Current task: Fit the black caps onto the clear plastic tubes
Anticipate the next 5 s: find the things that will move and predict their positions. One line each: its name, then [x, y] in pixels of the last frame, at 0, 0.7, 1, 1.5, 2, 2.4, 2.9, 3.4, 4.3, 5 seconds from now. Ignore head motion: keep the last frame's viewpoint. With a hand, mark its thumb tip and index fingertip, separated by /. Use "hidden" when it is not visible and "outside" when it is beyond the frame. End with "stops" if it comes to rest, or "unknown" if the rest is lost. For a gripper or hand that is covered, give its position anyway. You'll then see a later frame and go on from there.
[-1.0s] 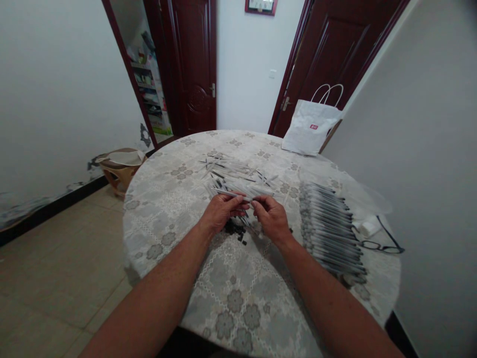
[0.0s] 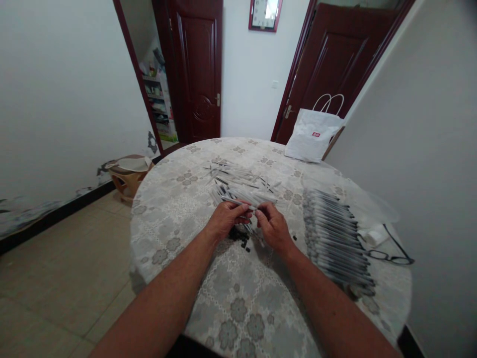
clear plastic pen tube: [238, 204] [240, 204] [239, 204] [241, 202] [242, 200] [249, 210] [240, 205] [254, 214] [282, 210] [264, 211]
left hand: [249, 206]/[250, 206] [250, 207]/[250, 206] [249, 207]/[250, 206] [249, 204]/[248, 204] [249, 205]/[249, 203] [259, 217]/[259, 216] [250, 206]/[250, 208] [260, 217]/[261, 217] [258, 212]/[256, 210] [239, 205]/[240, 202]
right hand: [258, 212]/[257, 213] [261, 210]/[258, 220] [259, 213]/[258, 212] [262, 208]/[260, 220] [255, 209]/[254, 206] [263, 224]/[261, 220] [284, 223]/[280, 221] [268, 226]/[264, 221] [295, 215]/[290, 210] [284, 220]/[279, 214]

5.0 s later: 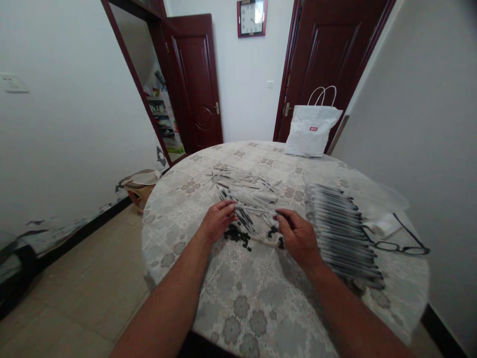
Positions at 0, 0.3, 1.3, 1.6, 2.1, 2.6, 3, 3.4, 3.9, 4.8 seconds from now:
clear plastic pen tube: [259, 210] [259, 210] [255, 214] [256, 213] [260, 221] [328, 189] [322, 187] [318, 187] [318, 187] hidden
left hand: [236, 207]/[237, 203] [237, 207]/[238, 204] [239, 206]/[240, 205] [242, 208]/[243, 208] [247, 213]/[249, 213] [234, 201]/[234, 204] [235, 202]/[235, 205] [234, 202]/[234, 206] [238, 205]/[239, 207] [228, 199]/[229, 203]
right hand: [279, 218]/[275, 212] [280, 218]/[277, 212] [270, 225]/[266, 221] [269, 221]/[269, 223] [274, 230]/[273, 230] [342, 193]/[340, 193] [336, 191]/[331, 190] [270, 211]/[272, 209] [270, 210]/[271, 209] [258, 230]/[261, 230]

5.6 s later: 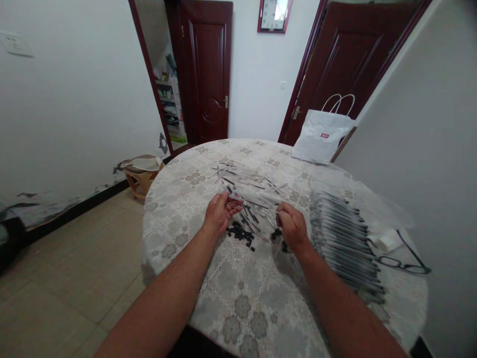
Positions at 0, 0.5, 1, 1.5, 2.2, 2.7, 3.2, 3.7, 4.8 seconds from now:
clear plastic pen tube: [236, 198] [237, 198] [245, 206] [241, 204] [243, 203] [246, 203] stops
thin pen refill: [263, 202] [262, 203] [257, 211] hidden hidden hidden hidden hidden hidden
small black cap: hidden hidden hidden [259, 223] [259, 214] [262, 208] [262, 208] [264, 208] hidden
left hand: [228, 191]/[229, 196] [230, 192]/[230, 196] [248, 205]/[248, 205] [241, 200]/[241, 203] [241, 199]/[241, 200] [245, 202]/[245, 202] [247, 203]/[247, 202] [249, 205]/[248, 203] [250, 207]/[249, 205]
right hand: [280, 214]/[280, 221] [280, 214]/[279, 222] [267, 214]/[266, 218] [258, 229]/[259, 230] [259, 216]/[261, 217] [263, 211]/[264, 209] [263, 211]/[263, 210] [264, 208]/[263, 215] [268, 210]/[265, 223]

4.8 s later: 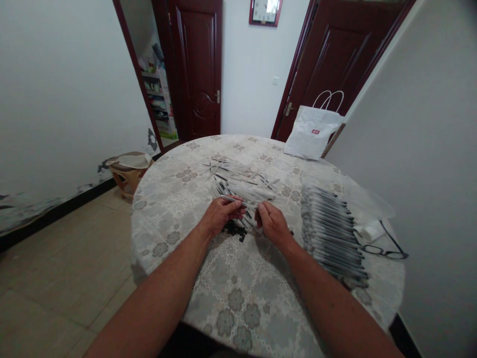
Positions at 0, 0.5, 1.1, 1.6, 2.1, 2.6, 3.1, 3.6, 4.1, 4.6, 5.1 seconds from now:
clear plastic pen tube: [240, 202] [240, 202] [240, 201] [239, 202] [245, 199] [281, 196] [281, 197] [274, 199] [264, 195] [261, 197] [255, 199]
left hand: [242, 203]/[242, 201] [242, 202]/[242, 202] [243, 203]/[243, 202] [242, 203]/[242, 202] [246, 200]/[247, 201] [260, 217]/[266, 213] [264, 221]/[268, 222] [251, 212]/[255, 212] [238, 187]/[237, 186] stops
right hand: [260, 205]/[257, 218] [260, 206]/[257, 216] [260, 206]/[257, 219] [259, 206]/[257, 220] [261, 205]/[258, 205] [293, 199]/[288, 196] [291, 201]/[285, 198] [287, 203]/[283, 200] [285, 204]/[281, 202] [280, 206]/[276, 204] [271, 211]/[268, 209]

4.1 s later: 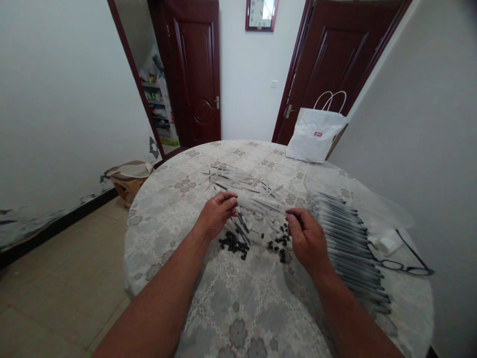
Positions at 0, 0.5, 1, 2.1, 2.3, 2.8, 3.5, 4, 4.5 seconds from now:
clear plastic pen tube: [267, 207] [263, 210] [256, 212] [259, 209] [259, 209] [259, 211] [258, 213] [252, 216] [253, 215]
right hand: [290, 217]/[286, 214] [285, 220]/[281, 217] [275, 226]/[271, 223] [281, 223]/[278, 220] [280, 224]/[276, 220] [279, 224]/[276, 220] [277, 224]/[273, 219] [265, 231]/[261, 226] [264, 227]/[261, 233]

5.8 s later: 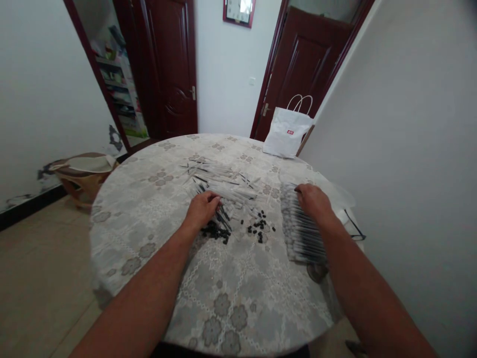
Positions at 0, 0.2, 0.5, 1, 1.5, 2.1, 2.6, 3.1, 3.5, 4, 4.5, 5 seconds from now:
clear plastic pen tube: hidden hidden hidden [217, 199] [224, 201] [216, 195] [211, 192] [211, 195] [210, 195] [211, 194] stops
thin pen refill: hidden hidden hidden hidden hidden hidden hidden hidden [231, 219] [234, 216] [242, 197] [241, 197]
left hand: [221, 199]/[222, 201] [220, 199]/[221, 201] [219, 199]/[221, 202] [219, 199]/[221, 203] [231, 201]/[233, 201] [222, 190]/[221, 195] [217, 188]/[212, 189] stops
right hand: [298, 194]/[295, 193] [263, 213]/[261, 212] [246, 206]/[246, 201] [244, 202]/[243, 200] [239, 211]/[235, 206] [244, 213]/[242, 209] [233, 230]/[237, 229] [241, 224]/[243, 225] [236, 228]/[239, 226] [246, 221]/[247, 221] [261, 201]/[261, 204] [260, 201]/[260, 204]

